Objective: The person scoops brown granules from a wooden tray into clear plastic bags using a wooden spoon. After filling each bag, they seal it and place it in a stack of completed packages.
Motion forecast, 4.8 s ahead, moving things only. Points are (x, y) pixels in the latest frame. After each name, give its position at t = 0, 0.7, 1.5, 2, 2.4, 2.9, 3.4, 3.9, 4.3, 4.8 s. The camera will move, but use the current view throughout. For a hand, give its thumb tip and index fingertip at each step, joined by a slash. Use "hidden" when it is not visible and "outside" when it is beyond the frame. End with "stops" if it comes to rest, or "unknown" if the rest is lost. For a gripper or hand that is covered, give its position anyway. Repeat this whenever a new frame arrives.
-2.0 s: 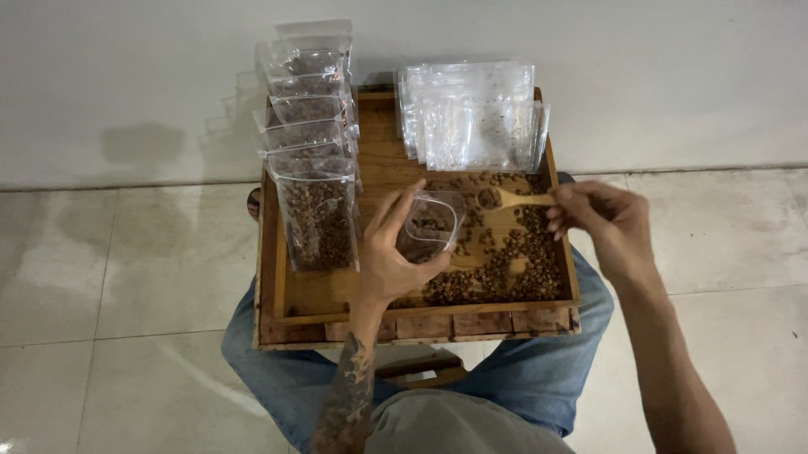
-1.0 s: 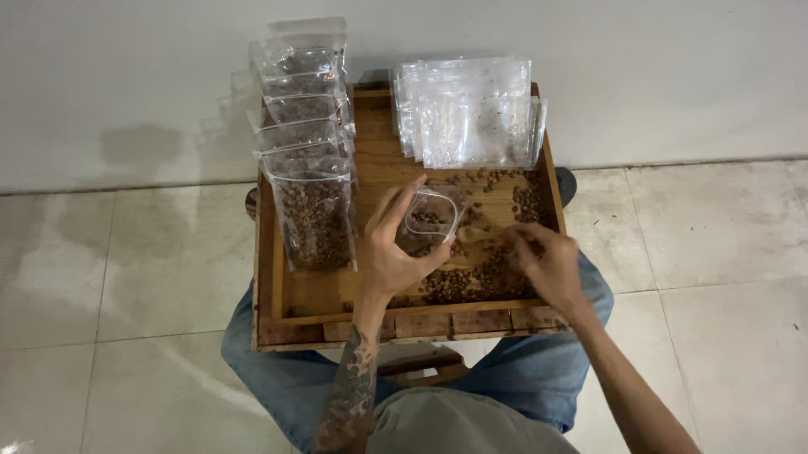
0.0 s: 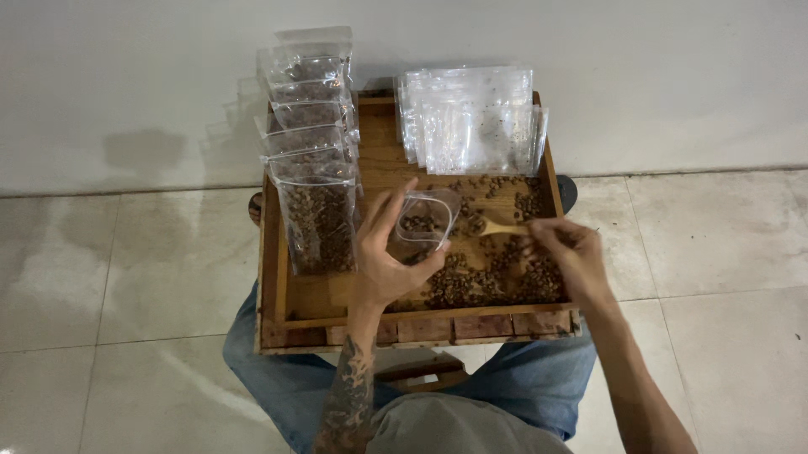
small wooden spoon: (502, 228) (466, 205) (489, 239) (478, 236) (513, 190) (515, 190) (491, 262) (480, 288) (491, 261) (508, 188)
clear plastic zip bag with brown granules: (422, 228) (425, 229) (449, 206) (437, 208) (425, 224) (420, 228) (439, 251) (447, 252) (424, 236) (433, 226)
left hand: (446, 241)/(415, 181) (449, 242)/(418, 181) (474, 215)/(449, 162) (463, 224)/(427, 164) (445, 238)/(415, 181) (444, 244)/(415, 185) (461, 273)/(436, 209) (473, 271)/(444, 208) (449, 247)/(413, 190) (455, 244)/(426, 182)
right hand: (531, 228)/(525, 232) (506, 214)/(494, 204) (490, 240)/(486, 233) (505, 237)/(499, 239) (552, 191)/(541, 191) (562, 197)/(551, 190) (504, 258)/(494, 251) (494, 275)/(490, 280) (519, 251)/(510, 254) (551, 183)/(539, 183)

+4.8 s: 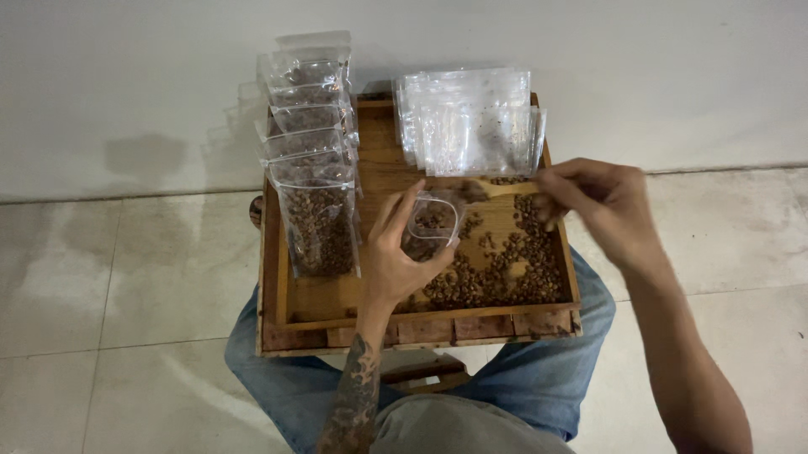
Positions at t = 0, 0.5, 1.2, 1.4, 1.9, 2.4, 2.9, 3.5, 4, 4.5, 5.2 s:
small wooden spoon: (502, 189) (517, 210) (479, 289) (476, 291) (501, 246) (474, 197) (525, 194) (476, 222) (482, 222) (478, 183) (486, 215)
clear plastic zip bag with brown granules: (429, 227) (418, 234) (449, 250) (453, 250) (422, 231) (425, 227) (415, 209) (447, 195) (432, 198) (420, 215) (420, 236)
left hand: (451, 245)/(422, 184) (442, 247)/(412, 187) (478, 269)/(446, 208) (482, 267)/(449, 206) (448, 243)/(407, 189) (452, 243)/(412, 184) (438, 217)/(403, 165) (470, 192)/(444, 142) (458, 207)/(421, 147) (445, 225)/(407, 168) (441, 254)/(412, 199)
right hand: (545, 183)/(533, 183) (540, 213)/(533, 208) (499, 284)/(492, 278) (491, 274)/(485, 277) (533, 239)/(524, 241) (506, 199)/(501, 191) (545, 196)/(541, 193) (489, 229)/(486, 222) (501, 224)/(496, 225) (512, 193)/(512, 182) (519, 223)/(515, 217)

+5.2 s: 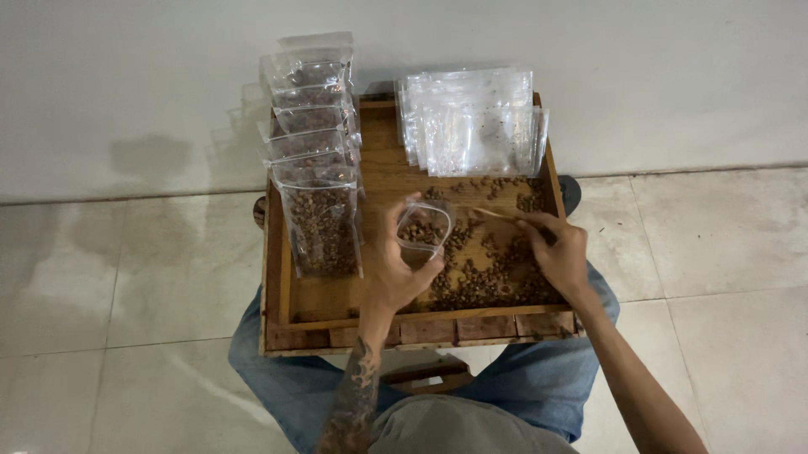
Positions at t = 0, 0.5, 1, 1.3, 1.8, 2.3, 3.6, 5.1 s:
small wooden spoon: (490, 213) (482, 275) (484, 286) (497, 260) (484, 187) (538, 210) (496, 263) (480, 271)
clear plastic zip bag with brown granules: (423, 235) (441, 251) (439, 251) (423, 231) (432, 220) (421, 229) (427, 232) (442, 244)
left hand: (444, 252)/(415, 197) (459, 279)/(430, 214) (458, 277)/(430, 215) (442, 253)/(412, 191) (448, 248)/(425, 186) (440, 249)/(418, 187) (447, 252)/(419, 191) (462, 270)/(439, 205)
right hand: (524, 221)/(519, 215) (509, 271)/(500, 263) (502, 273)/(496, 282) (524, 251)/(518, 255) (525, 185)/(520, 183) (557, 211)/(548, 203) (515, 254)/(512, 259) (500, 273)/(493, 263)

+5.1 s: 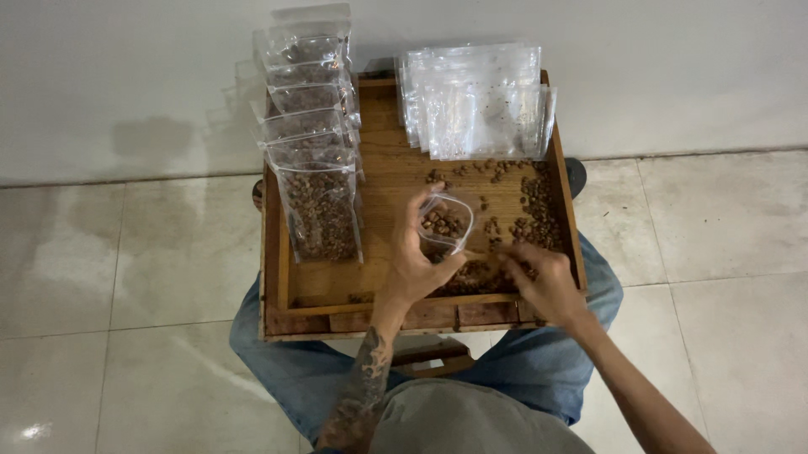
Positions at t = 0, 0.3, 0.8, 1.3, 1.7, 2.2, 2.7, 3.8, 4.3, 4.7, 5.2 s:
small wooden spoon: (482, 256) (482, 270) (495, 240) (473, 184) (525, 160) (511, 237) (497, 277) (514, 166) (464, 178) (524, 177) (480, 248)
clear plastic zip bag with brown granules: (443, 228) (455, 230) (428, 215) (424, 210) (416, 211) (440, 226) (460, 243) (427, 208) (423, 200) (416, 198) (431, 187)
left hand: (464, 255)/(440, 188) (473, 256)/(450, 187) (449, 238)/(417, 172) (442, 229)/(413, 169) (434, 232)/(404, 170) (460, 256)/(437, 187) (479, 278)/(460, 203) (446, 226)/(416, 169) (444, 220)/(411, 159) (438, 214)/(402, 157) (477, 182)/(402, 134)
right hand: (502, 258)/(495, 247) (496, 263)/(489, 254) (530, 235)/(522, 239) (510, 186)/(501, 177) (570, 167)/(563, 162) (542, 236)/(536, 232) (506, 267)/(499, 261) (560, 157)/(548, 160) (511, 185)/(496, 184) (560, 173)/(553, 178) (444, 241)/(451, 186)

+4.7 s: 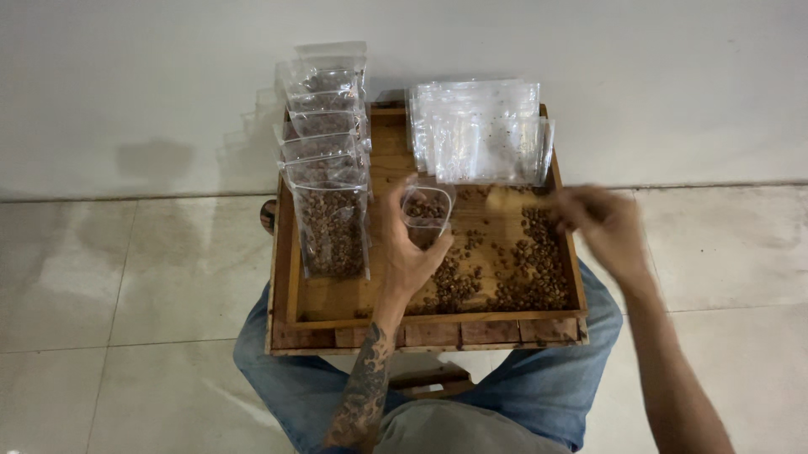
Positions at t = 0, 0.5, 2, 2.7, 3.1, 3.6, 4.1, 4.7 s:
small wooden spoon: (525, 201) (484, 268) stops
clear plastic zip bag with brown granules: (425, 216) (440, 205) (444, 220) (442, 219) (442, 221) (448, 211) (445, 182) (450, 181)
left hand: (445, 231)/(414, 178) (483, 201)/(415, 158) (445, 206)/(433, 177) (443, 196)/(434, 176) (445, 195)/(438, 183) (440, 196)/(431, 161) (418, 175)/(435, 164) (422, 176)/(436, 171)
right hand: (558, 197)/(552, 201) (450, 257)/(458, 206) (449, 221)/(452, 185) (449, 193)/(455, 172) (457, 183)/(457, 174) (443, 219)/(449, 211) (465, 182)/(469, 185) (467, 172)/(474, 185)

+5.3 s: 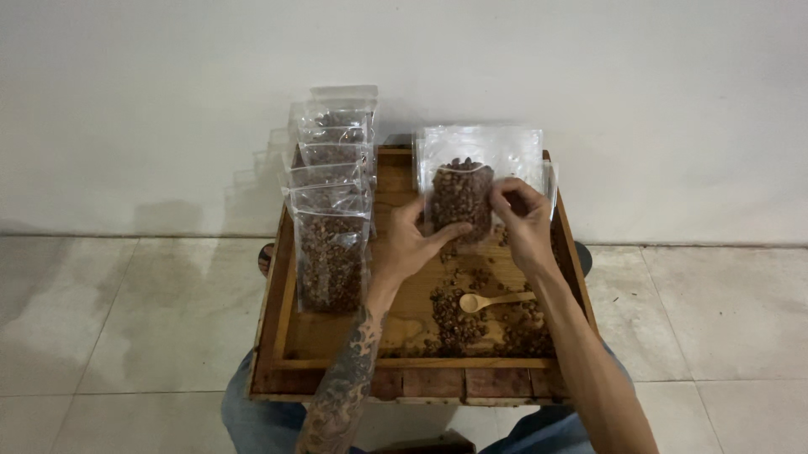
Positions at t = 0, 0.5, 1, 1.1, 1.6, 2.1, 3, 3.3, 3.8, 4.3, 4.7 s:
clear plastic zip bag with brown granules: (460, 202) (450, 209) (449, 222) (448, 225) (450, 232) (445, 235) (458, 250) (447, 252) (463, 197) (449, 233) (447, 235)
left hand: (463, 229)/(455, 198) (450, 221)/(437, 185) (453, 224)/(440, 193) (457, 227)/(443, 190) (454, 218)/(445, 195) (449, 211)/(443, 203) (440, 200)/(428, 207) (435, 192)/(425, 202) (489, 174)/(477, 188) (465, 195)/(409, 151) (455, 186)/(454, 184)
right hand: (488, 192)/(490, 199) (444, 245)/(450, 217) (444, 254)/(452, 240) (446, 248)/(453, 241) (459, 220)/(462, 195) (458, 205)/(457, 198) (472, 181)/(471, 205) (476, 184)/(459, 197) (446, 211)/(460, 181) (477, 182)/(459, 187) (465, 182)/(453, 185)

